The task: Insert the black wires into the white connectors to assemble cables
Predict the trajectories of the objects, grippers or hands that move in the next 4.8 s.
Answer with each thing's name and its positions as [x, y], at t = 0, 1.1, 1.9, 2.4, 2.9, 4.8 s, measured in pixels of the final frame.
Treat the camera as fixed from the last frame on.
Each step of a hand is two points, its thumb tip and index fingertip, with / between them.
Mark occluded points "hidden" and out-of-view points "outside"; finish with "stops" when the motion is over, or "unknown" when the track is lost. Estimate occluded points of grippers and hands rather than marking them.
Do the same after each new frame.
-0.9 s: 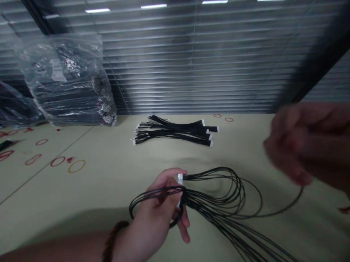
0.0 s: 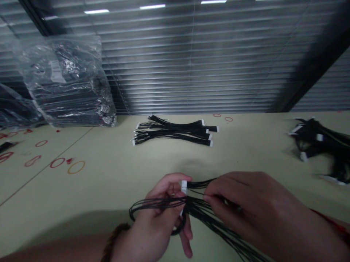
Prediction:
left hand: [190, 197]/[189, 186] [187, 189]/[186, 179] [188, 189]/[187, 179] [190, 192]/[188, 182] [196, 201]/[197, 189] [190, 192]/[188, 181]
right hand: [214, 193]/[211, 206] [227, 216]/[238, 237] unknown

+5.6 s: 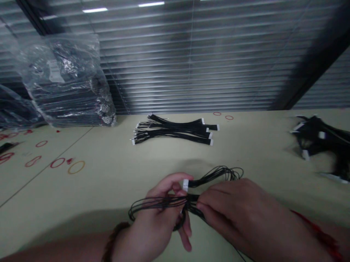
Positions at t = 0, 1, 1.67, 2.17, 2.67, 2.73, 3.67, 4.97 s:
left hand: [193, 193]/[192, 182] [190, 188]/[188, 178] [189, 192]/[189, 180] [191, 193]/[191, 182] [194, 198]/[196, 188] [195, 198]/[198, 190] [188, 186]/[187, 178] [187, 187]/[186, 177]
right hand: [206, 204]/[210, 220] [231, 170]/[236, 186] [210, 193]/[212, 202] [211, 196]/[214, 204] [211, 194]/[209, 203] [209, 196]/[207, 204] [213, 217]/[208, 225] unknown

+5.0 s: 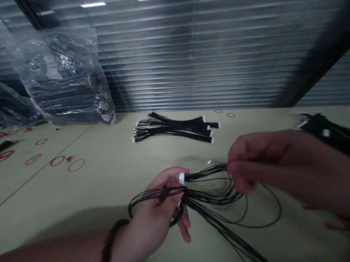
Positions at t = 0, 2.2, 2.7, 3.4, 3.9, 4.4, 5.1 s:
left hand: [187, 186]/[186, 176] [189, 187]/[187, 177] [187, 185]/[185, 175] [187, 188]/[186, 176] [189, 190]/[189, 180] [191, 191]/[191, 181] [194, 197]/[195, 187]

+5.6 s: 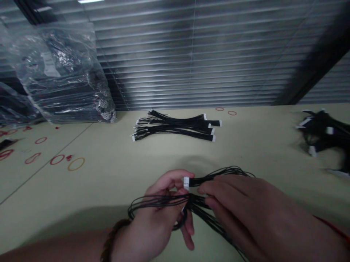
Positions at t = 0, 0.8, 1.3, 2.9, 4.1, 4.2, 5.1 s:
black wire bundle with white connectors: [195, 199] [195, 200] [195, 204] [190, 193] [195, 196] stops
left hand: [194, 193]/[194, 182] [196, 195]/[195, 185] [191, 192]/[198, 184] [190, 186]/[188, 174] [192, 188]/[190, 177] [193, 187]/[190, 177] [190, 189]/[193, 178]
right hand: [217, 197]/[202, 206] [217, 194]/[216, 203] [216, 196]/[210, 208] [201, 202]/[201, 220] unknown

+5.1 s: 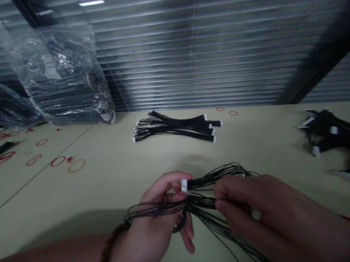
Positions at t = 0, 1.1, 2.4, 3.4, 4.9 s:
black wire bundle with white connectors: [194, 201] [191, 192] [192, 196] [192, 201] [193, 197]
left hand: [190, 193]/[193, 182] [184, 183]/[182, 171] [189, 189]/[185, 176] [187, 192]/[193, 183] [188, 186]/[188, 177]
right hand: [224, 200]/[230, 221] [212, 206]/[211, 224] [244, 183]/[246, 187] [216, 197]/[206, 202] unknown

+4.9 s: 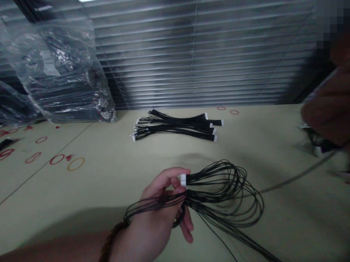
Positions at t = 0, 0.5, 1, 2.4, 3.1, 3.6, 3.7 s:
black wire bundle with white connectors: [194, 196] [196, 204] [196, 206] [197, 212] [194, 200] [191, 194] [190, 194]
left hand: [190, 185]/[189, 176] [189, 195]/[193, 181] [188, 197]/[195, 184] [191, 201]/[199, 192] [192, 187]/[191, 182] [185, 184]/[183, 175] [185, 186]/[183, 176]

